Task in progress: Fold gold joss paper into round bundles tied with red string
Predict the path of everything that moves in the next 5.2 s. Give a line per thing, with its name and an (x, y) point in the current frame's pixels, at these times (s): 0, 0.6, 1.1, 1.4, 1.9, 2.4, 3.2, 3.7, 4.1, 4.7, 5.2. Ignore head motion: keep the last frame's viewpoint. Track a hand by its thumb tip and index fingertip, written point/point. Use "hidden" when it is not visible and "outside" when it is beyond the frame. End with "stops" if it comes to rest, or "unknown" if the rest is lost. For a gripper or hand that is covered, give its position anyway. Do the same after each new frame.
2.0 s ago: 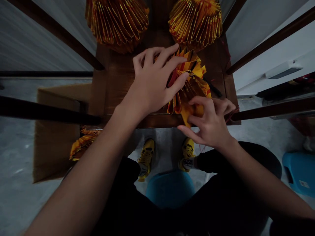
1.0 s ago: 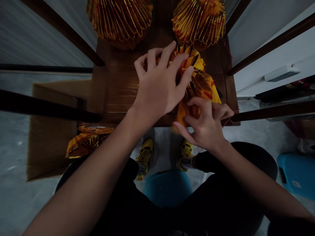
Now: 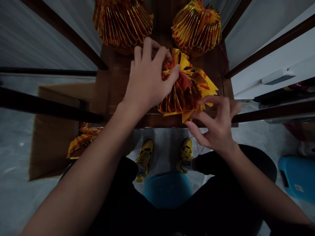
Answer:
pleated gold joss paper bundle with red string: (183, 83) (183, 82) (183, 84) (184, 84) (183, 86) (184, 86) (183, 87) (179, 88) (182, 86) stops
left hand: (175, 68)/(173, 64) (177, 68)/(173, 63) (178, 69)/(173, 63) (177, 70)/(172, 62) (175, 66)/(171, 66) (175, 65)/(170, 71) (165, 71)/(167, 80) (186, 71)/(200, 57) (187, 80)/(204, 73) (187, 77)/(198, 66) (189, 78)/(204, 69)
right hand: (185, 122)/(188, 119) (183, 109)/(185, 94) (178, 121)/(178, 107) (176, 126)/(181, 124) (177, 125)/(180, 116) (177, 126)/(180, 114) (187, 122)/(193, 119) (198, 110)/(200, 105) (194, 114)/(195, 111) (194, 124)/(196, 120) (203, 131)/(198, 122)

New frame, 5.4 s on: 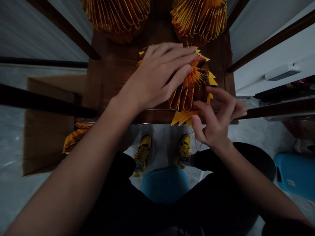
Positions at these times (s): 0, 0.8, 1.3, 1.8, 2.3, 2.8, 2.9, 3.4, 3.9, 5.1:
left hand: (188, 68)/(201, 56) (191, 69)/(199, 56) (188, 68)/(199, 55) (189, 69)/(201, 56) (192, 73)/(200, 54) (191, 72)/(200, 53) (191, 74)/(202, 55) (191, 73)/(202, 54) (191, 74)/(200, 53) (185, 61)/(192, 63)
right hand: (194, 118)/(195, 105) (197, 127)/(187, 110) (196, 115)/(191, 106) (179, 127)/(187, 127) (196, 117)/(194, 106) (186, 116)/(189, 113) (183, 120)/(191, 121) (194, 126)/(196, 126) (178, 114)/(184, 102) (182, 124)/(190, 118)

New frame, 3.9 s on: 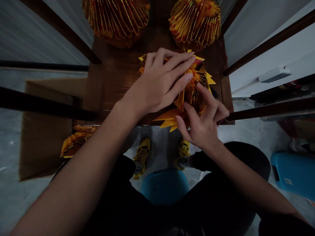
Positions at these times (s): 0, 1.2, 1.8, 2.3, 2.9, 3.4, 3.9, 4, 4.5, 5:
pleated gold joss paper bundle with red string: (178, 85) (179, 88) (181, 90) (180, 88) (181, 90) (180, 91) (181, 89) (182, 90) (183, 91) (184, 88)
left hand: (188, 78)/(197, 58) (183, 66)/(189, 68) (182, 67)/(192, 61) (184, 67)/(191, 63) (183, 67)/(189, 62) (183, 71)/(192, 66) (184, 71)/(190, 62) (186, 72)/(191, 62) stops
right hand: (177, 116)/(182, 104) (181, 126)/(188, 119) (191, 121)/(191, 110) (181, 130)/(186, 124) (182, 119)/(186, 114) (185, 125)/(183, 116) (178, 133)/(189, 131) (185, 133)/(195, 133) (178, 122)/(181, 110) (173, 134)/(186, 129)

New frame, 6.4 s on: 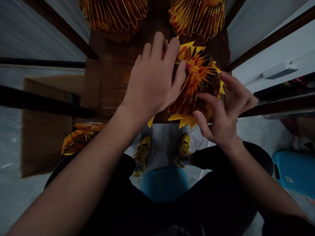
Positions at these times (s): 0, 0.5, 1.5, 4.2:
pleated gold joss paper bundle with red string: (187, 82) (185, 81) (186, 79) (172, 88)
left hand: (181, 67)/(178, 58) (180, 67)/(180, 56) (182, 67)/(179, 51) (128, 50)/(129, 60)
right hand: (196, 113)/(197, 97) (184, 126)/(192, 121) (188, 115)/(192, 103) (202, 75)/(206, 61)

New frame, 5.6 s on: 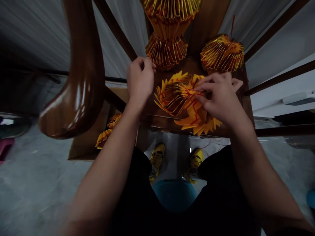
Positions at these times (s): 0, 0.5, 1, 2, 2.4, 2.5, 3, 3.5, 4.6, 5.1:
pleated gold joss paper bundle with red string: (187, 102) (189, 105) (187, 103) (193, 99) (195, 99) (195, 98) (194, 99) (194, 98) (196, 101) (196, 101)
right hand: (194, 92)/(193, 94) (192, 91)/(191, 90) (197, 91)/(190, 89) (202, 85)/(196, 83) (205, 86)/(199, 84) (205, 86)/(199, 84) (206, 86)/(198, 84) (205, 85)/(197, 84) (206, 87)/(199, 86) (200, 89)/(197, 89)

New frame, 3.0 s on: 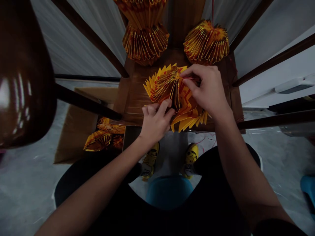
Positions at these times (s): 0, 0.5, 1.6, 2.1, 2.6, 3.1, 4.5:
left hand: (170, 115)/(172, 113) (169, 113)/(177, 103) (170, 120)/(181, 112) (171, 97)/(170, 83) (176, 97)/(175, 80) (171, 94)/(173, 83) (168, 93)/(180, 80)
right hand: (186, 82)/(178, 80) (185, 80)/(177, 80) (185, 82)/(178, 82) (178, 85)/(177, 86) (180, 82)/(177, 89) (179, 86)/(169, 79) (186, 116)/(179, 121)

